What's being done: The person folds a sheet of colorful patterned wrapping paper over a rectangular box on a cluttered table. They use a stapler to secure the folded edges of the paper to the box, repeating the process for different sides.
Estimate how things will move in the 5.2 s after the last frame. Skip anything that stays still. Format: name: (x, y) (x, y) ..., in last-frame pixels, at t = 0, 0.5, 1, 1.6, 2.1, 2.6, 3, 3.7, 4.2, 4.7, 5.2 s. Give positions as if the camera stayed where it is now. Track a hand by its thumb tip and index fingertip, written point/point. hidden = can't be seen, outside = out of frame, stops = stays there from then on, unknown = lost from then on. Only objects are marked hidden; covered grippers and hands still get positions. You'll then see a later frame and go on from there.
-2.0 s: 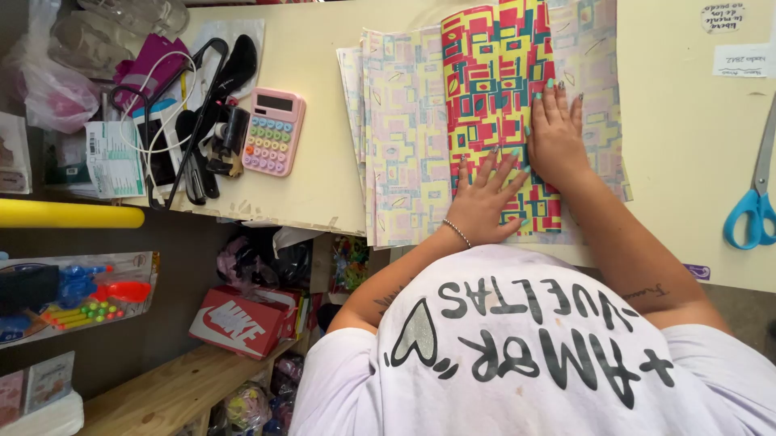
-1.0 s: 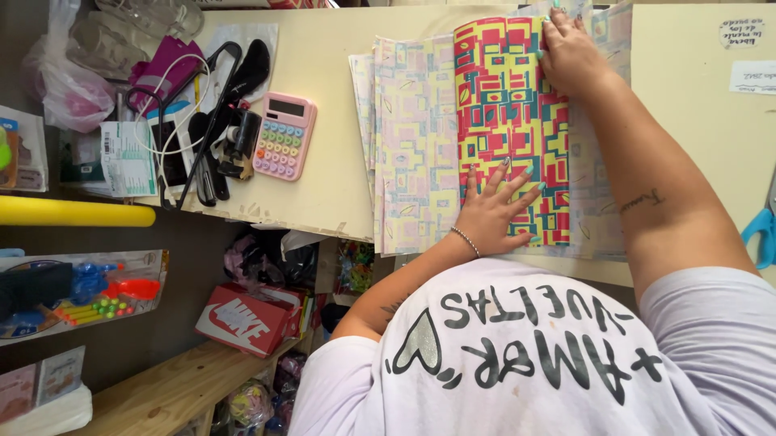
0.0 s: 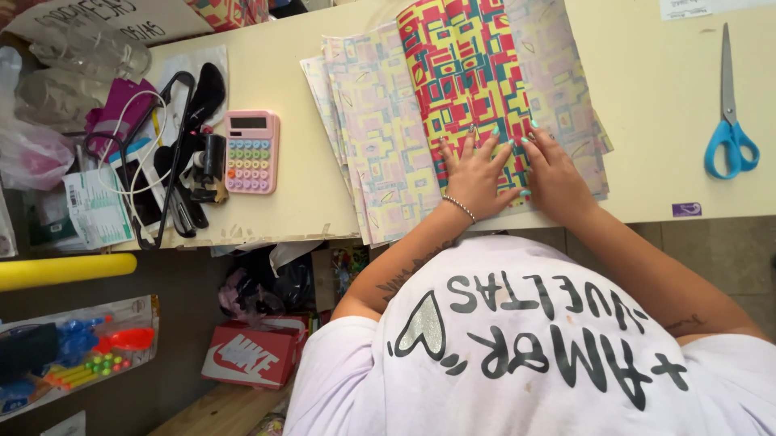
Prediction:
colorful patterned wrapping paper sheet: (467, 102) (474, 101) (474, 96) (472, 96) (472, 91) (473, 101) (473, 109) (476, 108) (476, 118) (478, 118) (484, 115)
left hand: (519, 189)/(511, 147) (534, 186)/(530, 137) (535, 191)/(527, 138) (538, 187)/(529, 138) (543, 187)/(529, 136) (531, 171)/(503, 124) (519, 174)/(501, 127) (519, 197)/(520, 189) (503, 201)/(509, 198) (462, 214)/(466, 212) (455, 204)/(453, 198)
right hand: (533, 169)/(526, 141) (552, 198)/(546, 179) (531, 163)/(533, 117) (512, 41)/(485, 22) (487, 49)/outside (531, 172)/(545, 112) (550, 188)/(567, 163) (550, 181)/(553, 173) (525, 198)/(520, 199) (524, 194)/(521, 193) (525, 186)/(523, 180)

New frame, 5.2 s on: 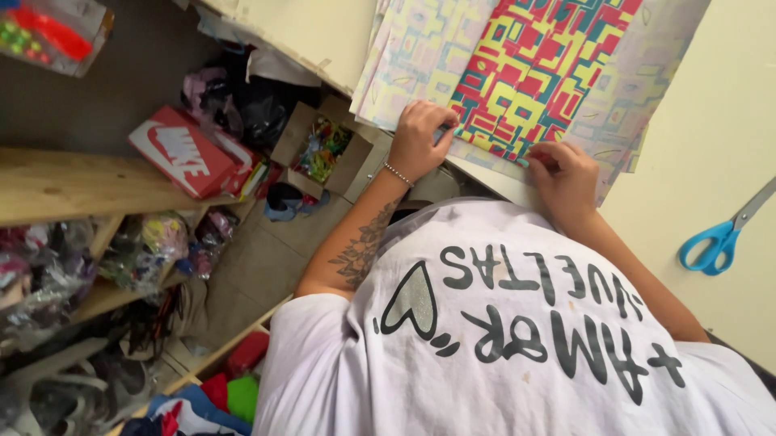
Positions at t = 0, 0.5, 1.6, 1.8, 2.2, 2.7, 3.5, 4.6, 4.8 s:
colorful patterned wrapping paper sheet: (548, 58) (551, 60) (530, 66) (527, 64) (528, 65) (526, 64) (530, 60) (536, 56) (535, 55)
left hand: (455, 131)/(457, 123) (472, 145)/(477, 145) (458, 148)/(478, 143) (458, 154)/(478, 143) (452, 157)/(475, 140) (451, 168)/(461, 137) (481, 148)/(483, 145) (492, 139)/(479, 130) (491, 139)/(479, 130)
right hand: (527, 159)/(530, 151) (529, 158)/(528, 150) (531, 188)/(530, 167) (511, 178)/(510, 157) (487, 176)/(486, 155) (492, 174)/(487, 156) (499, 158)/(496, 151) (525, 145)/(542, 144) (505, 165)/(500, 147)

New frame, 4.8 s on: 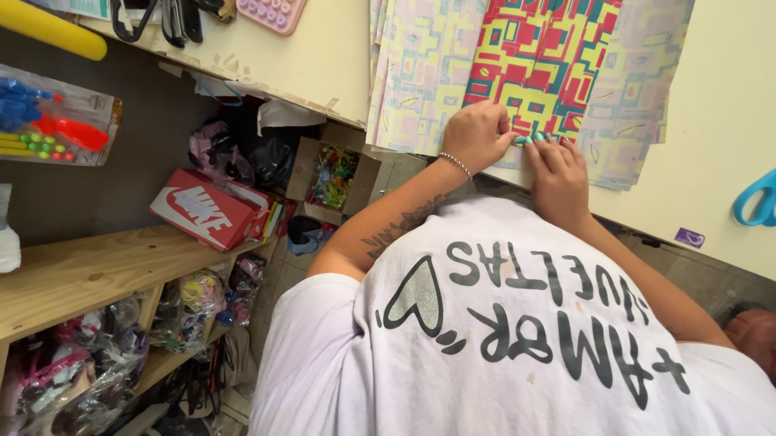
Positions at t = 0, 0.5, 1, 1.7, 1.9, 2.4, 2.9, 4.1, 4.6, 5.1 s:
colorful patterned wrapping paper sheet: (543, 48) (544, 54) (541, 58) (547, 52) (546, 43) (553, 27) (523, 8) (507, 43) (556, 62) (562, 56)
black and gray stapler: (181, 19) (181, 19) (181, 19) (181, 19) (181, 19) hidden hidden (219, 62) (446, 193) (507, 200)
left hand: (513, 138)/(500, 132) (478, 124)/(475, 119) (494, 159)/(504, 139) (488, 153)/(485, 136) (481, 149)/(485, 135) (495, 132)/(495, 135) (477, 114)/(470, 119) (446, 111)/(449, 121) (506, 155)/(500, 157) (506, 141)/(504, 144)
right hand: (535, 162)/(526, 145) (521, 166)/(512, 143) (502, 177)/(514, 142) (547, 174)/(550, 156) (523, 151)/(521, 148) (515, 146)/(521, 147) (460, 101)/(469, 103) (270, 55)/(274, 59) (458, 238)/(459, 189) (516, 196)/(521, 189)

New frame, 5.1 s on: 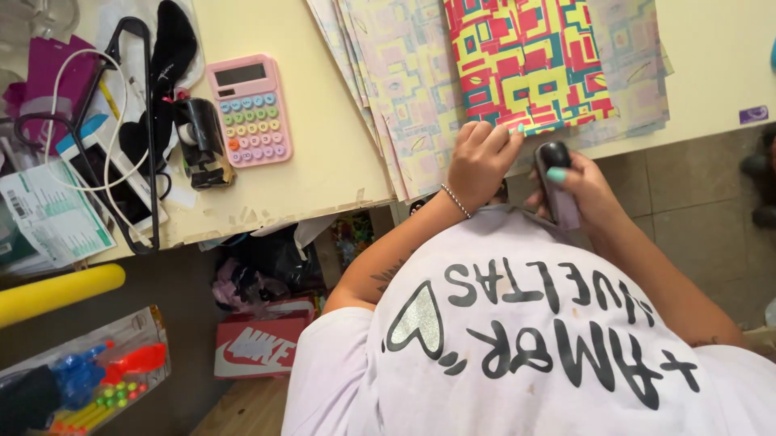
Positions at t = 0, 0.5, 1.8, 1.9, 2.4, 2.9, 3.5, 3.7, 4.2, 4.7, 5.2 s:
colorful patterned wrapping paper sheet: (524, 39) (518, 22) (491, 26) (493, 27) (492, 33) (501, 34) (496, 21) (496, 5) outside (495, 14) (489, 24)
black and gray stapler: (557, 184) (561, 144) (598, 97) (580, 95) (573, 98) (621, 79) (492, 136) (479, 135) (431, 113) (568, 93) outside
left hand: (517, 134)/(516, 138) (527, 125)/(526, 124) (527, 136)/(537, 123) (537, 136)/(539, 130) (530, 142)/(534, 132) (511, 138)/(510, 142) (541, 164)/(525, 133) (542, 161)/(526, 132) (538, 155)/(523, 132) (529, 147)/(525, 137) (536, 156)/(528, 156)
right hand: (550, 173)/(547, 163) (562, 110)/(535, 145) (583, 123)/(603, 68) (572, 120)/(593, 72) (567, 120)/(579, 84) (619, 99)/(634, 54) (497, 129)/(479, 126) (487, 126)/(462, 129) (446, 125)/(422, 106) (573, 106)/(566, 80) outside

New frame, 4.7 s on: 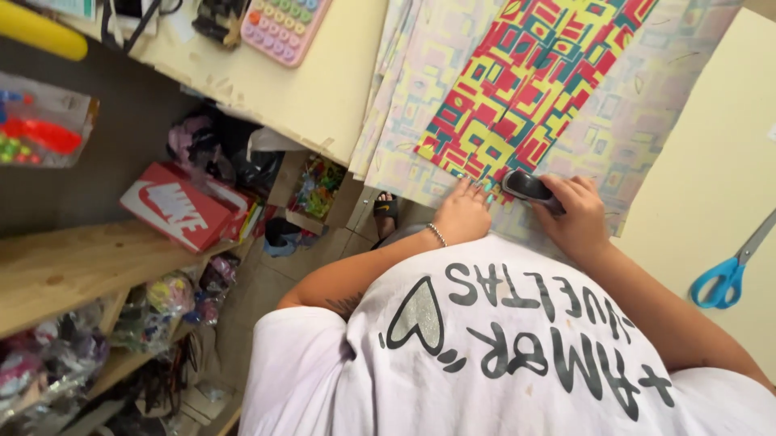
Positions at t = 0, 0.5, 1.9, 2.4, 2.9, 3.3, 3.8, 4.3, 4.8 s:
colorful patterned wrapping paper sheet: (540, 85) (528, 90) (531, 63) (534, 76) (526, 74) (522, 82) (519, 84) (521, 84) (506, 90)
black and gray stapler: (532, 189) (606, 64) (448, 86) outside (582, 41) (629, 106) (638, 108) stops
black tape dispenser: (219, 18) (219, 18) (219, 18) (219, 18) (219, 18) (219, 18) (219, 18) (219, 18) outside
left hand: (485, 210)/(490, 201) (483, 220)/(479, 216) (455, 197)/(440, 162) (449, 198)/(442, 170) (440, 197)/(443, 170) (440, 188)/(442, 182) (436, 188)/(440, 166) (225, 65)/(188, 31) (218, 48)/(191, 2)
right hand: (531, 202)/(540, 178) (610, 80)/(619, 46) (450, 100)/(447, 68) outside unknown

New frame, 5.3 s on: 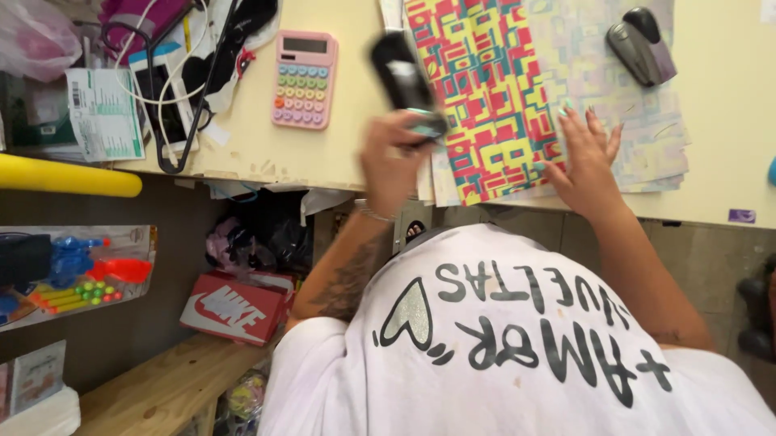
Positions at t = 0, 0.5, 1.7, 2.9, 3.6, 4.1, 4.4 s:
black tape dispenser: (406, 82) (617, 97) (615, 93) (603, 94) stops
left hand: (438, 144)/(414, 112) (621, 153)/(624, 125) (637, 135)/(649, 122) (573, 133)/(595, 115) (480, 171)/(504, 126) (481, 159)/(504, 109) (493, 142)/(508, 107)
right hand: (541, 166)/(561, 118) (643, 134)/(650, 116) (645, 140)/(643, 147) (628, 155)/(630, 156) (519, 162)/(521, 124) (509, 153)/(515, 126) (507, 154)/(521, 116)

